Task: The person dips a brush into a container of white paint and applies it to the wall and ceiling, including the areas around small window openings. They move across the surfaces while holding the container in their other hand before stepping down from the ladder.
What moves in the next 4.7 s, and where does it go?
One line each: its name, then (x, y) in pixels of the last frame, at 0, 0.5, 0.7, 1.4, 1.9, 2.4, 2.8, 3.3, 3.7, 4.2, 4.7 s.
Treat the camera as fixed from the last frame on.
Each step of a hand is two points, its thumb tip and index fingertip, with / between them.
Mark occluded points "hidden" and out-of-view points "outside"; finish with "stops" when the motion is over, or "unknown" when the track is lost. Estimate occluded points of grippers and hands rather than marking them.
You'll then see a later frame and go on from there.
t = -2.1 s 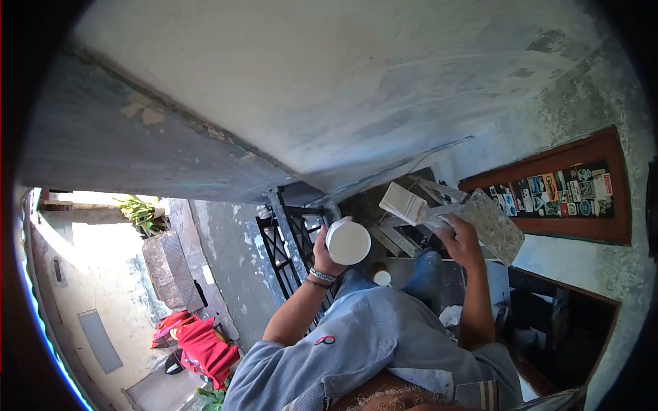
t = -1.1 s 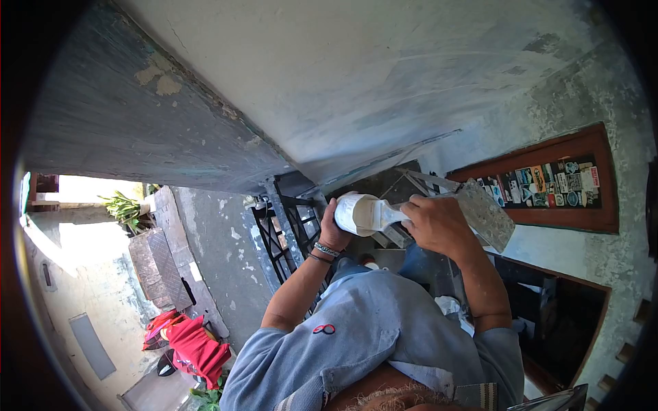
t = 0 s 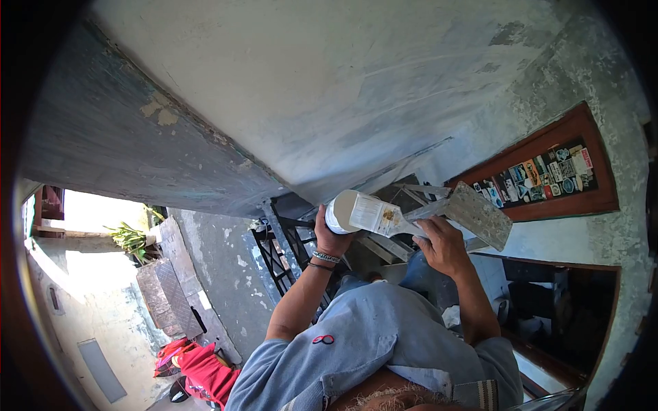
white plastic paint cup: (342, 212) (346, 208) (347, 211) (307, 250) (304, 250) (300, 263) (305, 261) (305, 263) (300, 268) (300, 270) (301, 263)
wide white paintbrush: (385, 219) (383, 216) (391, 199) (383, 163) (399, 109) (387, 162) (390, 150) (376, 158) (369, 165) (365, 168) (397, 85)
left hand: (321, 205)/(346, 197) (325, 201)/(349, 192) (320, 203)/(343, 194) (287, 245)/(305, 233) (284, 245)/(304, 232) (277, 258)/(297, 245) (283, 255)/(305, 241) (283, 257)/(306, 243) (278, 260)/(302, 245) (276, 265)/(298, 248) (272, 261)/(293, 246)
right hand: (418, 239)/(420, 221) (407, 236)/(412, 222) (404, 229)/(409, 217) (391, 174)/(396, 173) (413, 138)/(412, 137) (392, 173)/(394, 178) (399, 165)/(400, 172) (385, 172)/(388, 180) (377, 179)/(379, 187) (370, 179)/(372, 185) (414, 127)/(402, 123)

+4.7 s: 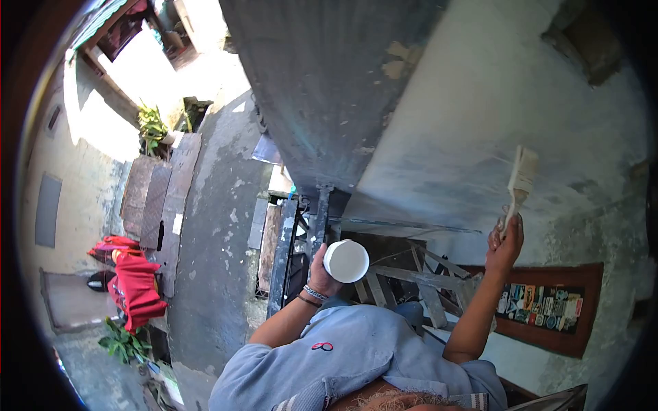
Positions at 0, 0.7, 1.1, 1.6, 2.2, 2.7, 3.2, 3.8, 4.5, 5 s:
white plastic paint cup: (347, 261) (323, 256) (336, 250) (351, 238) (359, 242) (380, 244) (373, 245) (372, 253) (450, 228) (458, 227)
wide white paintbrush: (520, 183) (455, 200) (477, 220) (518, 230) (561, 204) (623, 191) (583, 204) (647, 171) (543, 249) (510, 255)
left hand: (322, 244)/(348, 242) (296, 244)/(321, 240) (310, 233)/(338, 232) (339, 224)/(364, 225) (345, 229)/(370, 230) (371, 230)/(394, 233) (361, 230)/(387, 232) (358, 241)/(386, 240) (437, 210)/(454, 214) (446, 204)/(468, 210)
right hand: (514, 217)/(505, 208) (461, 216)/(457, 218) (471, 245)/(469, 247) (513, 245)/(512, 247) (554, 218)/(554, 218) (618, 213)/(617, 211) (582, 221)/(581, 221) (642, 188)/(641, 188) (554, 278)/(562, 264) (525, 271)/(532, 263)

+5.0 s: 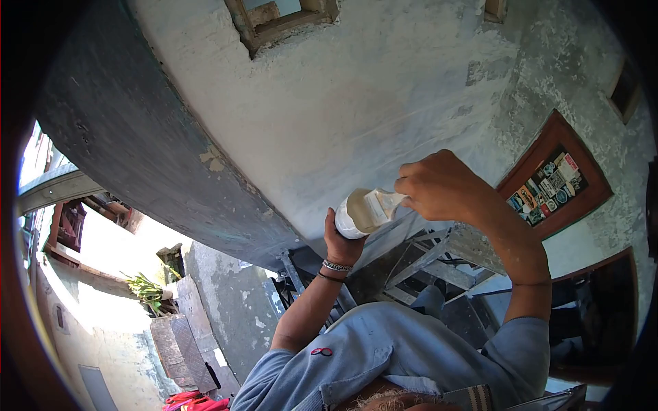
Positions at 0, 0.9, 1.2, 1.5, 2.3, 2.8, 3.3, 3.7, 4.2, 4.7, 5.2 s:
white plastic paint cup: (356, 215) (368, 170) (378, 169) (373, 170) (371, 148) (369, 120) (381, 88) (365, 155) (337, 212) (330, 236) (324, 247)
wide white paintbrush: (380, 206) (411, 173) (423, 164) (432, 170) (430, 123) (422, 92) outside hidden hidden outside hidden
left hand: (328, 208)/(356, 196) (337, 167)/(364, 151) (347, 166)/(373, 152) (343, 168)/(366, 156) (340, 146)/(360, 134) (338, 120)/(359, 108) (346, 90)/(372, 81) (330, 156)/(356, 142) (304, 212)/(330, 198) (300, 235)/(325, 222) (295, 248)/(319, 234)
right hand: (410, 204)/(412, 193) (445, 179)/(440, 163) (459, 173)/(453, 156) (475, 177)/(468, 161) (470, 139)/(470, 130) (475, 115)/(472, 95) outside unknown

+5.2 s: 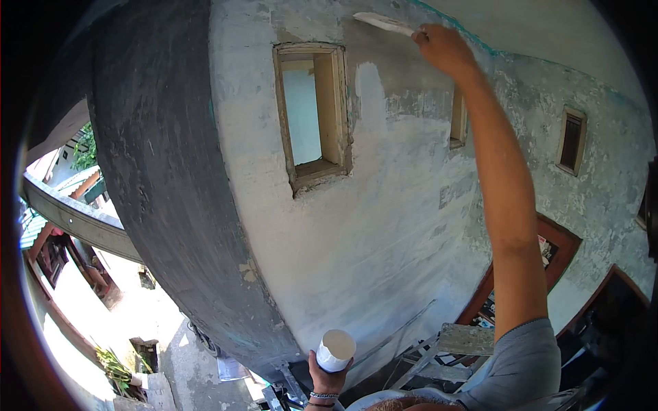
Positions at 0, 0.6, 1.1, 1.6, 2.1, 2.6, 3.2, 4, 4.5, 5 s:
white plastic paint cup: (335, 350) (329, 357) (329, 361) (330, 364) (333, 367) (336, 366) (338, 367) (336, 371) stops
wide white paintbrush: (388, 24) (377, 51) (391, 58) (379, 64) (398, 202) (389, 60) (392, 128) (396, 177) (374, 70) (373, 173)
left hand: (310, 351)/(329, 341) (305, 358)/(324, 347) (305, 362)/(325, 350) (304, 364)/(325, 353) (311, 364)/(330, 355) (312, 365)/(331, 356) (314, 364)/(335, 356) (313, 369)/(332, 361) (310, 367)/(331, 359) (305, 370)/(328, 362)
right hand: (416, 37)/(421, 37) (402, 70)/(406, 70) (411, 75)/(416, 79) (402, 84)/(407, 86) (418, 204)/(423, 202) (414, 69)/(424, 72) (418, 142)/(422, 154) (414, 202)/(405, 213) (394, 95)/(398, 96) (395, 200)/(400, 196)

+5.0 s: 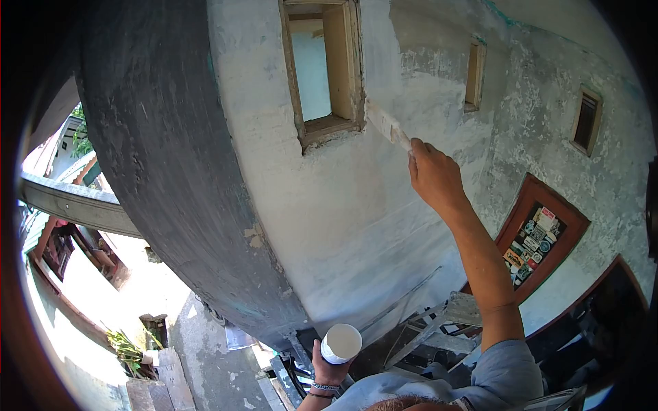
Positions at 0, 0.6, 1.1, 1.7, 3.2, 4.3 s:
white plastic paint cup: (341, 343) (339, 346) (338, 345) (338, 344) (314, 342) (313, 344)
wide white paintbrush: (390, 128) (391, 138) (389, 122) (380, 138) outside outside
left hand: (314, 341)/(337, 331) (313, 341)/(336, 334) (312, 341)/(335, 334) (313, 339)/(335, 333) (282, 344)/(303, 330) (284, 345)/(305, 330)
right hand: (413, 158)/(418, 154) (411, 162)/(417, 160) (410, 148)/(417, 146) (403, 163)/(409, 159) outside outside

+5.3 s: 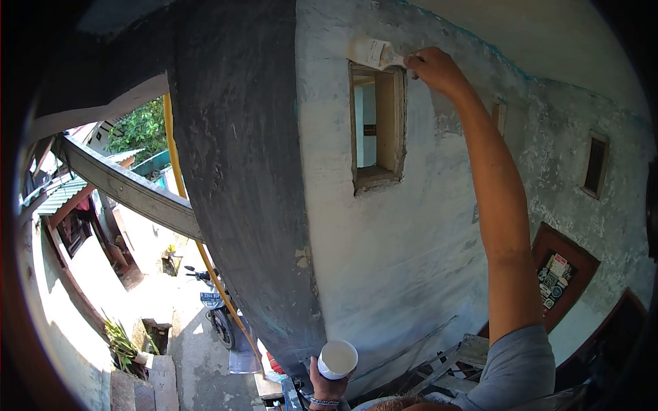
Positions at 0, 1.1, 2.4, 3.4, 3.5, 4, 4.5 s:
white plastic paint cup: (337, 360) (346, 329) (339, 316) (340, 318) (340, 320) (342, 326) (333, 324)
wide white paintbrush: (380, 54) (341, 76) (345, 37) (358, 42) (356, 53) (358, 164) (372, 89)
left hand: (311, 358)/(332, 348) (323, 329)/(343, 320) (315, 318)/(332, 306) (315, 321)/(334, 308) (315, 323)/(333, 310) (316, 328)/(334, 315) (308, 329)/(326, 315)
right hand: (409, 58)/(413, 68) (364, 112)/(362, 93) (370, 41)/(372, 54) (381, 59)/(378, 48) (385, 65)/(380, 54) (391, 169)/(384, 158) (414, 117)/(397, 100)

